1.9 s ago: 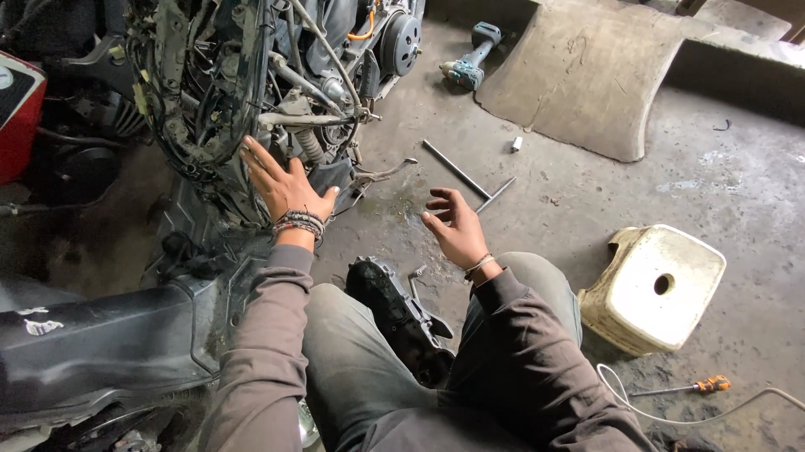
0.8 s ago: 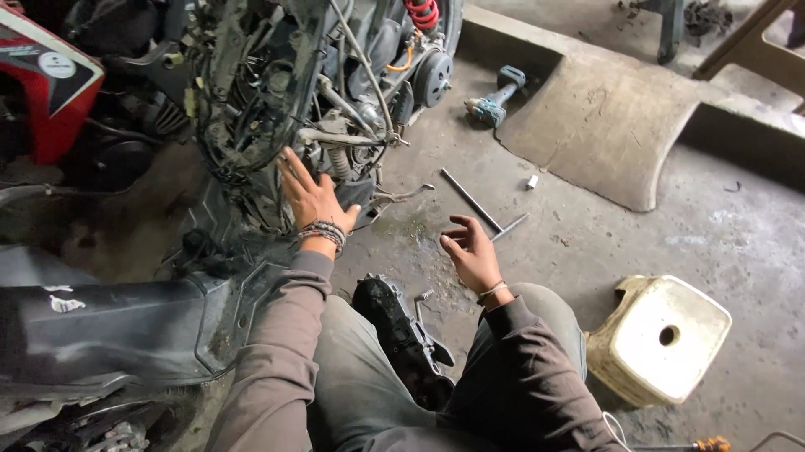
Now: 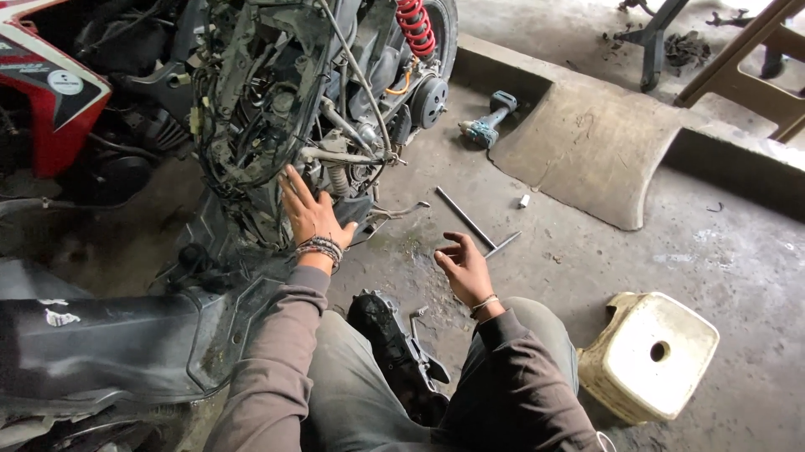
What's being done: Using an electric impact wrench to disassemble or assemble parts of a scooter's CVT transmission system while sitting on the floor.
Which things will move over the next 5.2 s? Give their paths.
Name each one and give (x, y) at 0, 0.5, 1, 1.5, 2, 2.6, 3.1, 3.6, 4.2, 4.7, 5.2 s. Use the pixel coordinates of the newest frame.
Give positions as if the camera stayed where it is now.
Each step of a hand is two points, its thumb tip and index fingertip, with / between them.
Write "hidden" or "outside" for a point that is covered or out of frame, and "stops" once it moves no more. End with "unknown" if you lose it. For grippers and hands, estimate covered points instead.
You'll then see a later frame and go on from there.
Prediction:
right hand: (435, 254)/(445, 235) (434, 258)/(444, 239) (434, 259)/(443, 239) (436, 259)/(445, 240) (435, 261)/(444, 241) (434, 260)/(443, 242) (434, 260)/(442, 243) (434, 259)/(442, 241) (433, 261)/(441, 243) (433, 262)/(440, 245) (423, 262)/(429, 245)

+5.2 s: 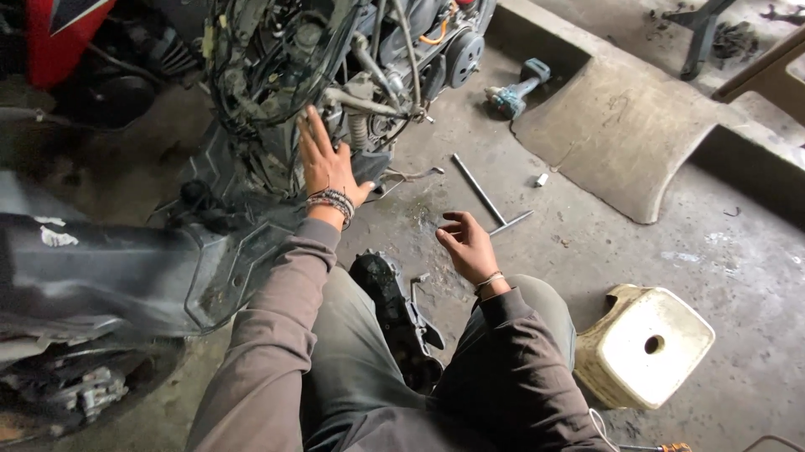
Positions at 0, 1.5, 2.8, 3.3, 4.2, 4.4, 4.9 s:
left hand: (369, 179)/(340, 141) (370, 234)/(349, 194) stops
right hand: (436, 232)/(444, 216) (420, 242)/(427, 225) (428, 243)/(435, 226) stops

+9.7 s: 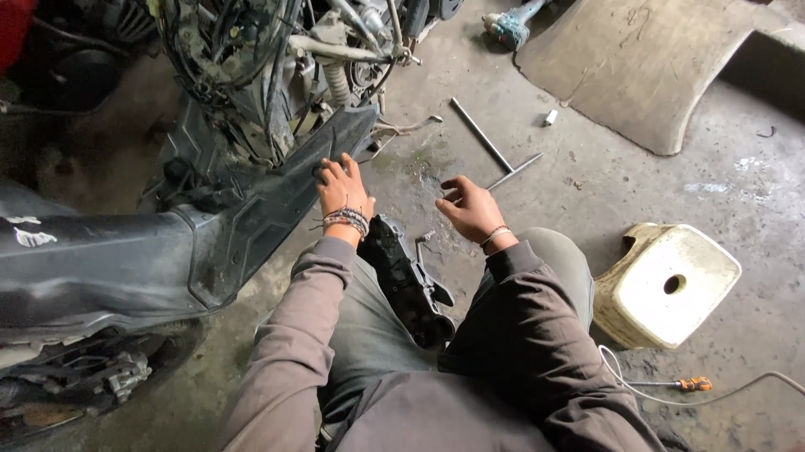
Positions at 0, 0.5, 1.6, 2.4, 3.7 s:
black CVT cover with kick-start lever: (406, 281) (406, 281) (405, 295) (390, 284) (394, 273)
left hand: (372, 199)/(342, 154) (370, 199)/(341, 154) (363, 225)/(335, 186) (367, 229)/(338, 186) (368, 210)/(334, 182)
right hand: (438, 205)/(443, 188) (414, 225)/(429, 213) (423, 280)/(435, 276) (399, 265)/(405, 248) (419, 269)/(427, 255)

